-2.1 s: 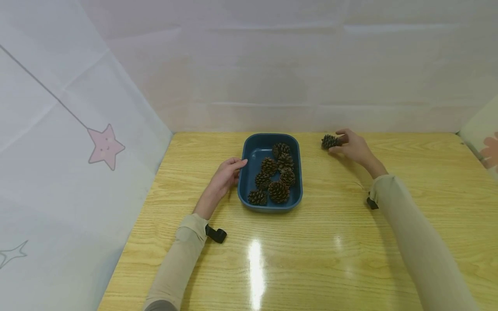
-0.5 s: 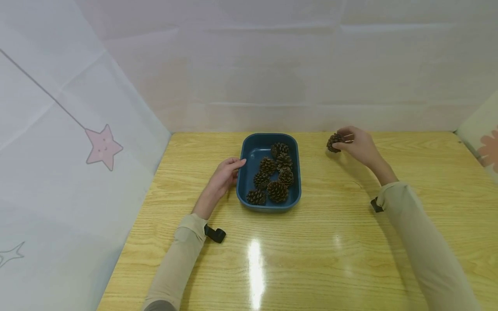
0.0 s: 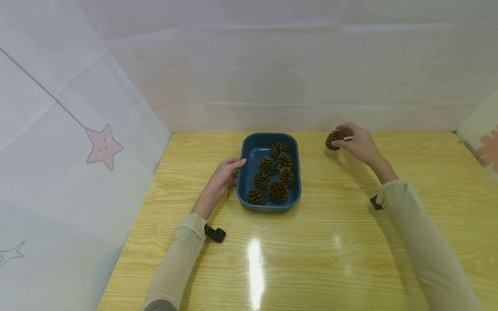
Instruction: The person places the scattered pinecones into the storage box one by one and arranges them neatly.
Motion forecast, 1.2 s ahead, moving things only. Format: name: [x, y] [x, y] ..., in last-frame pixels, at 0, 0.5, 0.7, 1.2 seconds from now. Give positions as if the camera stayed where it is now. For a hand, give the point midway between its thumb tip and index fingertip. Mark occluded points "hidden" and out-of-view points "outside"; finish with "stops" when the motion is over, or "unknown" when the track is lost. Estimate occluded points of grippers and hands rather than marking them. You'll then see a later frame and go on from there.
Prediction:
dark brown pinecone: [334, 140] [330, 137] [327, 135] [319, 130]
right hand: [327, 135] [323, 133] [320, 131] [313, 125]

